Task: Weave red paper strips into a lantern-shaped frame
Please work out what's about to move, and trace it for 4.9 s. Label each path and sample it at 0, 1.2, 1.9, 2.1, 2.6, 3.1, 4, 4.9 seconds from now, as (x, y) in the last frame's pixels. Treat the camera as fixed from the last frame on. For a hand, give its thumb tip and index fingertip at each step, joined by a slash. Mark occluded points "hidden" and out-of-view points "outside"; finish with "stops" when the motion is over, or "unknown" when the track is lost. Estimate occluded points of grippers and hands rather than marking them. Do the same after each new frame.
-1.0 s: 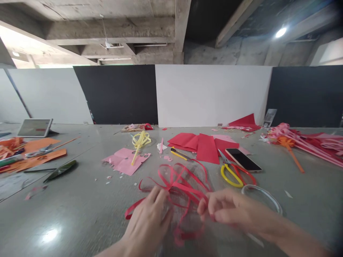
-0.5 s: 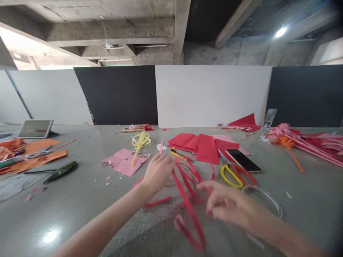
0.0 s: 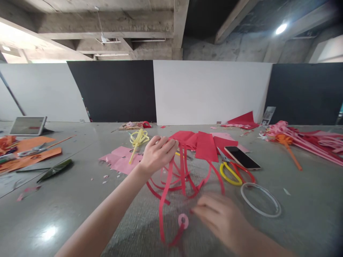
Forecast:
red paper strip lantern frame: (177, 182) (173, 178) (171, 175) (170, 174) (171, 176) (173, 178) stops
left hand: (172, 144)/(177, 145) (167, 144)/(171, 147) (161, 140)/(165, 142) (160, 137)/(163, 140) (163, 140)/(165, 143) (164, 140)/(166, 144) (165, 141)/(167, 145) (166, 142)/(168, 146)
right hand: (199, 211)/(194, 215) (221, 223)/(201, 214) (226, 184)/(216, 182) (224, 185)/(215, 185) (196, 213)/(191, 213) (193, 217)/(188, 218) (191, 218)/(187, 220) (187, 196)/(187, 194)

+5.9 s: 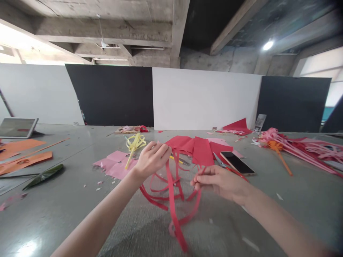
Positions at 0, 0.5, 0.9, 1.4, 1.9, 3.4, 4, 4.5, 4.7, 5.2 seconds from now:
red paper strip lantern frame: (173, 189) (176, 193) (177, 192) (178, 191) (179, 191) (182, 193) (182, 191) stops
left hand: (165, 150)/(168, 152) (172, 158)/(175, 161) (172, 158)/(176, 161) (172, 156)/(178, 156) (175, 156)/(181, 156) (182, 164)/(184, 165) (185, 166)/(185, 168) (184, 166)/(187, 164) (183, 164)/(191, 157) (191, 171)/(193, 173)
right hand: (198, 178)/(195, 181) (201, 162)/(200, 169) (201, 160)/(204, 166) (197, 172)/(199, 171) (195, 177)/(195, 174) (197, 169)/(196, 168) (195, 172)/(197, 173) (196, 169)/(197, 171) (198, 163)/(199, 164) (201, 162)/(199, 162)

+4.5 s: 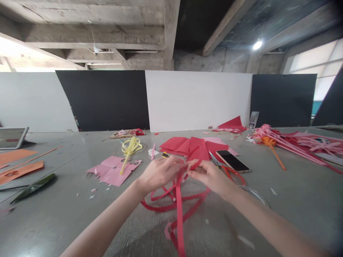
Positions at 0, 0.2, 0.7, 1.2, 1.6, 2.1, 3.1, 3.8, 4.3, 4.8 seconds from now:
left hand: (177, 169)/(180, 166) (175, 166)/(183, 159) (183, 173)/(186, 175) (186, 171)/(187, 177) (186, 169)/(182, 172) (188, 170)/(187, 178) (187, 169)/(186, 178) (186, 168)/(188, 175) (187, 171)/(188, 178) (184, 170)/(186, 178)
right hand: (188, 171)/(190, 172) (190, 165)/(191, 165) (192, 163)/(191, 163) (192, 163)/(190, 162) (191, 165)/(187, 161) (190, 165)/(188, 170) (191, 166)/(186, 166) (191, 165)/(188, 164) (192, 164)/(189, 168) (191, 166)/(186, 166)

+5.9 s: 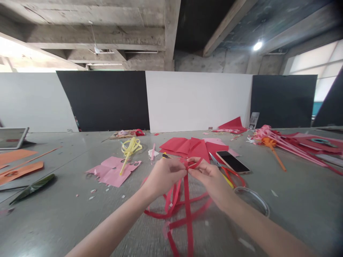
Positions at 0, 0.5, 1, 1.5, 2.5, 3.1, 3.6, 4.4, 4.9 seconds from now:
left hand: (185, 171)/(185, 178) (186, 169)/(187, 176) (187, 172)/(188, 181) (184, 172)/(182, 183) (184, 174)/(180, 183) (187, 173)/(187, 175) (185, 172)/(185, 179) (184, 172)/(183, 178) (186, 168)/(192, 170)

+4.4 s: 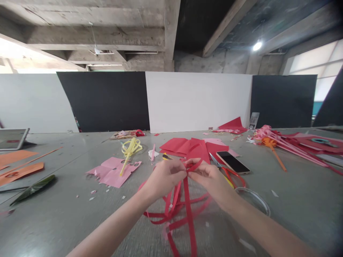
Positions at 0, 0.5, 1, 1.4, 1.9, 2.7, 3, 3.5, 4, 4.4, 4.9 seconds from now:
red paper strip lantern frame: (178, 197) (182, 197) (181, 198) (178, 198) (179, 198) (180, 197) (177, 195) (175, 194) (170, 197) (171, 197) (168, 194)
left hand: (184, 173)/(183, 179) (186, 169)/(192, 171) (186, 171)/(189, 179) (182, 171)/(187, 180) (182, 172)/(188, 181) (182, 171)/(186, 181) (170, 159)/(171, 167) (133, 163)/(132, 162) (174, 160)/(177, 162) (178, 163)/(178, 165) (168, 159)/(172, 157)
right hand: (189, 171)/(185, 172) (192, 165)/(189, 167) (192, 168)/(187, 169) (190, 171)/(183, 170) (190, 171)/(183, 170) (191, 170)/(185, 168) (193, 169)/(190, 172) (196, 167)/(195, 170) (193, 187)/(191, 191) (194, 188)/(189, 192) (194, 197)/(189, 202)

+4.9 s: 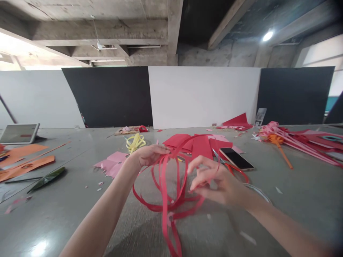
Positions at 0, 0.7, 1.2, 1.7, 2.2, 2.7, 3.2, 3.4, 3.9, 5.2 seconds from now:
right hand: (196, 190)/(191, 195) (177, 223)/(177, 231) (179, 222)/(175, 226) (182, 221)/(182, 221) (180, 220)/(177, 208) (176, 225)/(172, 229) stops

